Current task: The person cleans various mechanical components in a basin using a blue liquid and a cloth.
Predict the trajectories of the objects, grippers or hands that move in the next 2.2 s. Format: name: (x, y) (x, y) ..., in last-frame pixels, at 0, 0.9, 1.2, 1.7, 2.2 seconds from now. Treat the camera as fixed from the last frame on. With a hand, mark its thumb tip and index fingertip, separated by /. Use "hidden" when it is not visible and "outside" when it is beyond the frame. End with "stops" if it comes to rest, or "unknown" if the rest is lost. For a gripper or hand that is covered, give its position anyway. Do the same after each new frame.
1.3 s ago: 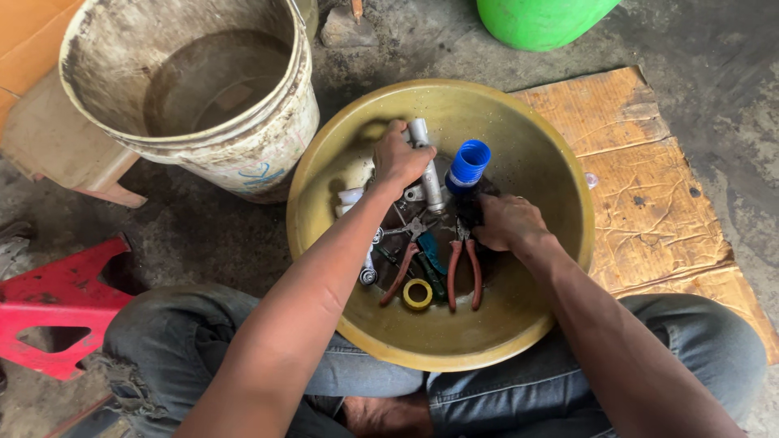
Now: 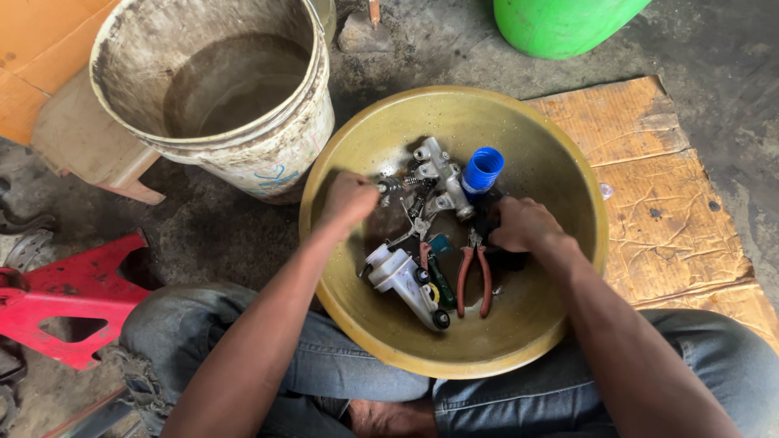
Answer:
dark cleaning cloth: (489, 215) (438, 191) (445, 204) (415, 202) (433, 206)
small metal piston with spring: (385, 187) (422, 208) (419, 209) (412, 211) (405, 212)
left hand: (368, 203)/(368, 202) (425, 198)/(431, 197) (402, 190)/(415, 199) (396, 198)/(399, 189) (409, 200)/(419, 197)
right hand: (494, 238)/(497, 216) (439, 186)/(449, 181) (450, 177)/(457, 173) (428, 222)/(422, 189) (434, 214)/(437, 188)

